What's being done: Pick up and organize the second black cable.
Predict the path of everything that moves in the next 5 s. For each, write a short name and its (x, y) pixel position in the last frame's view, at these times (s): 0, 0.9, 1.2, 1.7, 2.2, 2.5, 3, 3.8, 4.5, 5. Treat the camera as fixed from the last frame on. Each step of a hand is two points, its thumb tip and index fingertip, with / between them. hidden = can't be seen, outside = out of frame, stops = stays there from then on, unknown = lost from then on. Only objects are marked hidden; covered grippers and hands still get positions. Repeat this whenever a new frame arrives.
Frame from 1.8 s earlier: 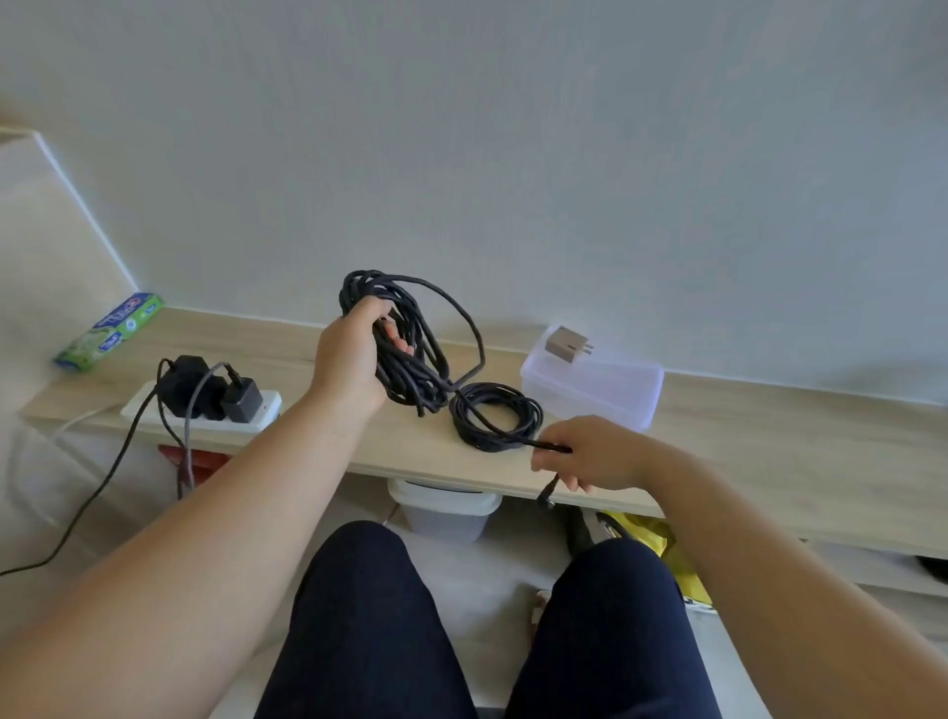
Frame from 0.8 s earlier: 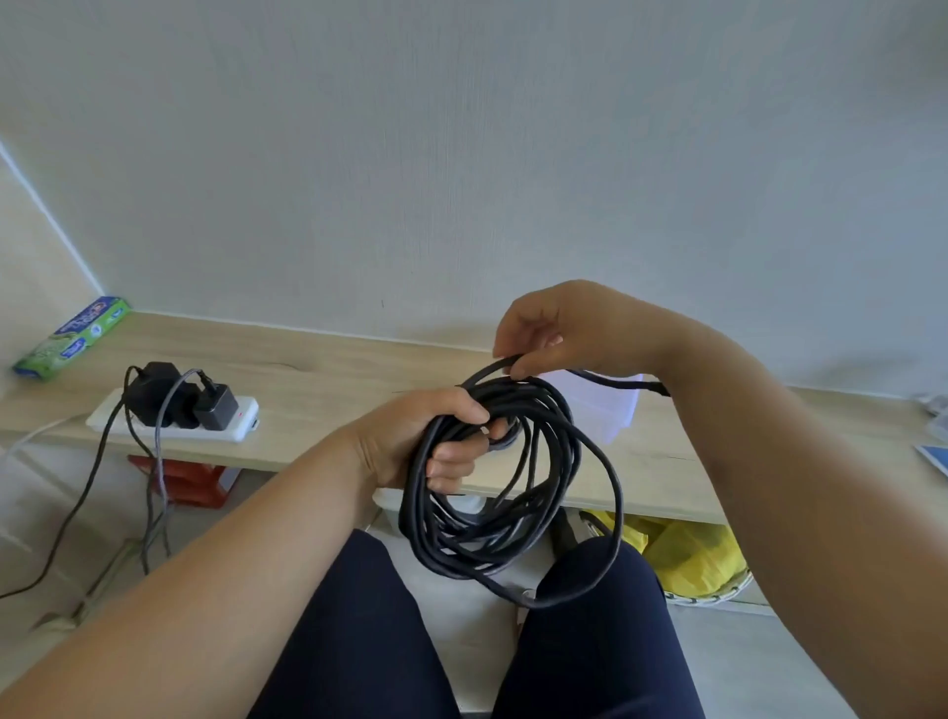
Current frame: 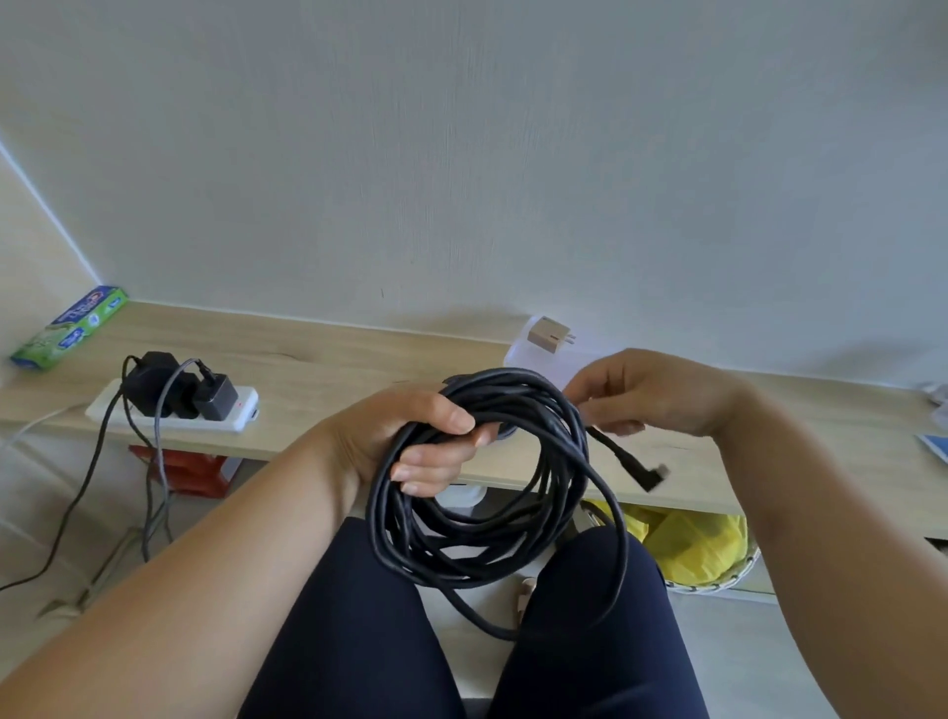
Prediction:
black cable with angled plug: (481, 482) (471, 464) (478, 463) (462, 414) (454, 438) (467, 433) (487, 443) (498, 437) (417, 375) (410, 373)
left hand: (477, 429)/(486, 448) (461, 418)/(426, 450) (472, 428)/(437, 451) (448, 389)/(437, 408) (447, 409)/(440, 420) (451, 400)/(429, 410) (474, 398)/(452, 408) (466, 396)/(473, 414) (392, 347)/(391, 350) (383, 341)/(373, 348)
right hand: (567, 418)/(560, 423) (522, 450)/(471, 395) (514, 441)/(488, 370) (458, 434)/(462, 396) (477, 405)/(467, 425) (544, 382)/(540, 389) (511, 433)/(533, 385) (523, 430)/(533, 413) (433, 327)/(431, 350) (425, 339)/(442, 342)

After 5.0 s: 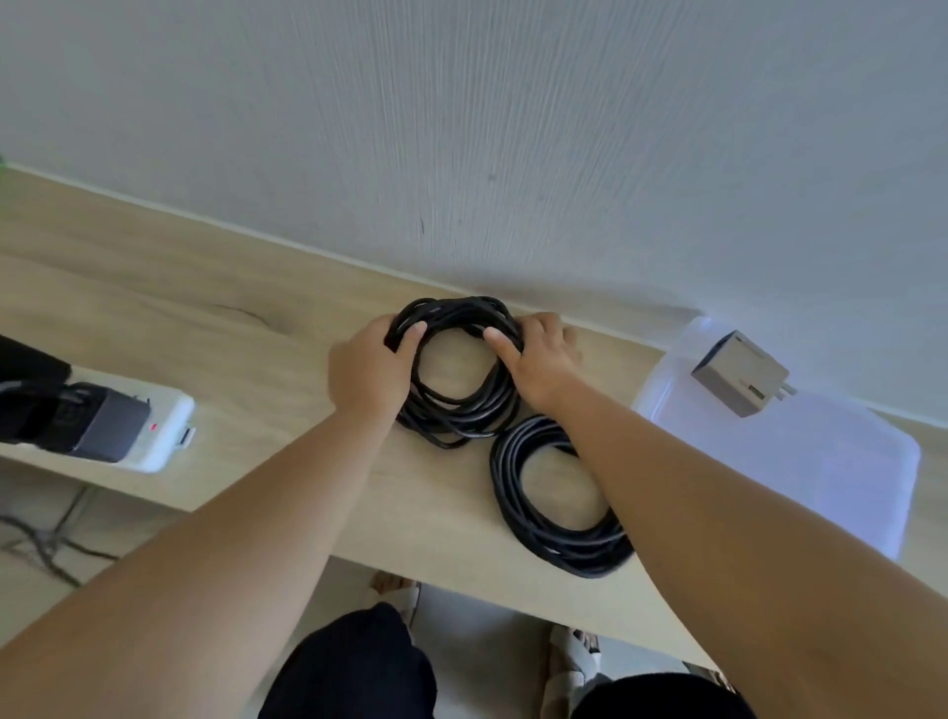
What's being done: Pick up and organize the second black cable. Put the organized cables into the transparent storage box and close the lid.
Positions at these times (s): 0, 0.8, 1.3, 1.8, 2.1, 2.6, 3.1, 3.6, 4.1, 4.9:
gray power adapter: (741, 374) (741, 374) (730, 376) (891, 546) (859, 551) stops
transparent box lid: (782, 448) (782, 448) (782, 448) (782, 448) (782, 448) (782, 448) (793, 426) outside (933, 525) (933, 525)
left hand: (414, 320)/(397, 321) (445, 365)/(416, 311) (691, 478)/(691, 415) (749, 511)/(765, 438) (739, 505)/(759, 438) (727, 490)/(764, 429) (777, 517)/(784, 398) (731, 516)/(737, 474) (731, 516)/(740, 467) (532, 463)/(509, 453)
right hand: (489, 326)/(516, 320) (520, 333)/(549, 292) (716, 399)/(762, 347) (882, 525)/(900, 552) (927, 546)/(928, 525) (853, 537)/(853, 602) (929, 537)/(923, 540) outside outside/(904, 624) (594, 486)/(629, 486)

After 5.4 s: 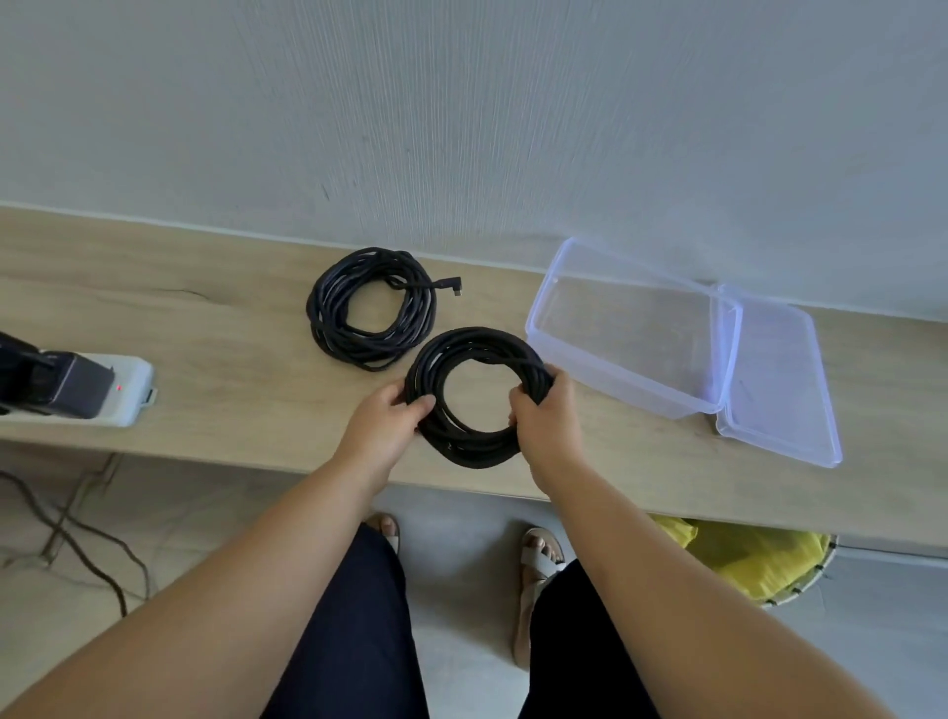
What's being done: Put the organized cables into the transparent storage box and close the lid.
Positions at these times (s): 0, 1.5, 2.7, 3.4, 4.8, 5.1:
black cable with angled plug: (372, 307) (372, 307) (374, 306) (374, 265) (535, 353) (536, 369)
smaller coiled black cable: (477, 396) (521, 364) (524, 383) stops
left hand: (428, 393)/(436, 385) (524, 384)/(476, 318) (361, 304)/(311, 291) (334, 263)/(312, 233) (539, 305)/(530, 296) (516, 334)/(509, 328)
right hand: (519, 393)/(525, 371) (555, 366)/(556, 345) (386, 276)/(425, 250) (404, 267)/(421, 245) (613, 326)/(596, 323) (589, 353)/(614, 331)

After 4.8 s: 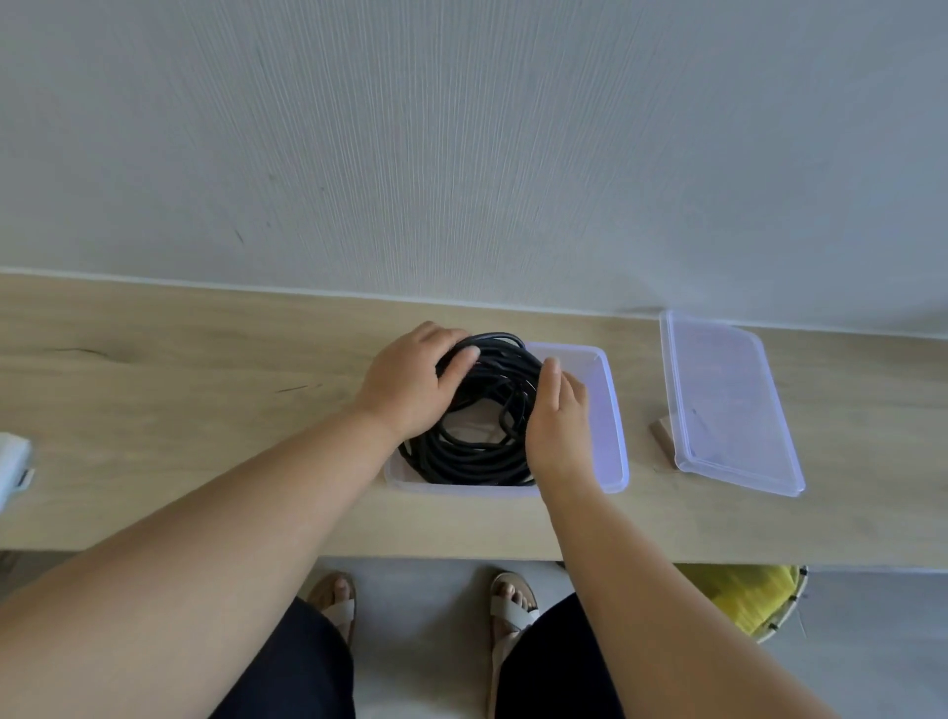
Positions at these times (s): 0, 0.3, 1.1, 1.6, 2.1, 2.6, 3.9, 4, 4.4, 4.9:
black cable with angled plug: (477, 397) (481, 412) (483, 424) (516, 432) stops
gray power adapter: (677, 437) (677, 437) (677, 437) (677, 437) (677, 437) (692, 400) (611, 450) stops
transparent box lid: (729, 402) (729, 402) (729, 402) (732, 406) (784, 409) (814, 439) (814, 439) (759, 461) (734, 485) (759, 396)
left hand: (474, 347)/(467, 336) (455, 378)/(448, 371) (501, 462)/(492, 373) (576, 457)/(508, 361) (610, 469)/(541, 366) (582, 431)/(555, 369) (580, 432)/(554, 369) (578, 431)/(552, 369) (589, 452)/(564, 394) (471, 341)/(492, 346)
right hand: (554, 365)/(539, 361) (534, 394)/(560, 367) (509, 393)/(548, 357) (653, 457)/(694, 421) (740, 467)/(714, 444) (672, 406)/(717, 377) (670, 478)/(693, 449) (668, 488)/(676, 464) (672, 522)/(674, 538) (750, 494)/(739, 479)

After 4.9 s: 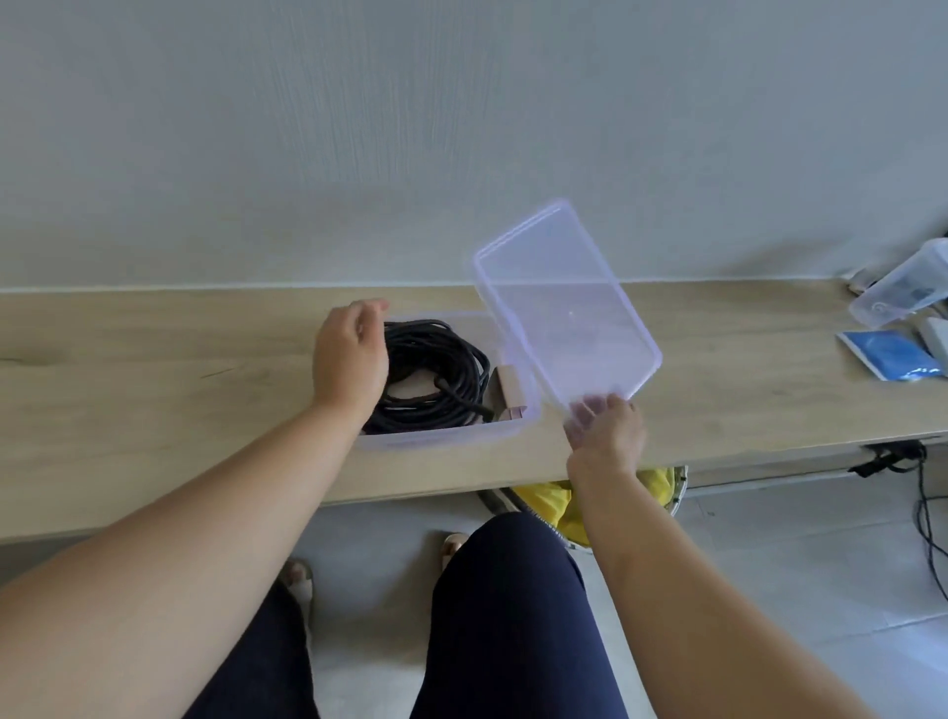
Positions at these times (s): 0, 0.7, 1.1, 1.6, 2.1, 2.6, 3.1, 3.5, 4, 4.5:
black cable with angled plug: (422, 377) (422, 377) (422, 377) (422, 377) (422, 377) (422, 377) (422, 377) (422, 377) (310, 336) (260, 290)
gray power adapter: (507, 391) (507, 391) (507, 391) (507, 391) (507, 391) (507, 391) (507, 391) (507, 391) (417, 357) (368, 325)
transparent storage box: (440, 379) (440, 379) (440, 379) (440, 379) (440, 379) (440, 379) (440, 379) (440, 379) (336, 350) (287, 301)
transparent box lid: (566, 310) (425, 369) (427, 367) (433, 366) (435, 368) (439, 369) (436, 371) (436, 371) (339, 338) (292, 297)
left hand: (364, 303)/(386, 308) (341, 340)/(337, 349) (353, 337)/(328, 336) (344, 334)/(331, 313) (341, 324)/(327, 333) (381, 342)/(349, 301) (408, 402)/(388, 373) (366, 386)/(315, 348) (241, 366)/(256, 365) (194, 320)/(212, 314)
right hand: (605, 404)/(594, 392) (526, 366)/(532, 351) (529, 362)/(527, 339) (527, 325)/(537, 353) (525, 329)/(531, 346) (502, 327)/(507, 295) (472, 389)/(486, 345) (525, 355)/(555, 332) (430, 345)/(422, 353) (382, 315)/(371, 317)

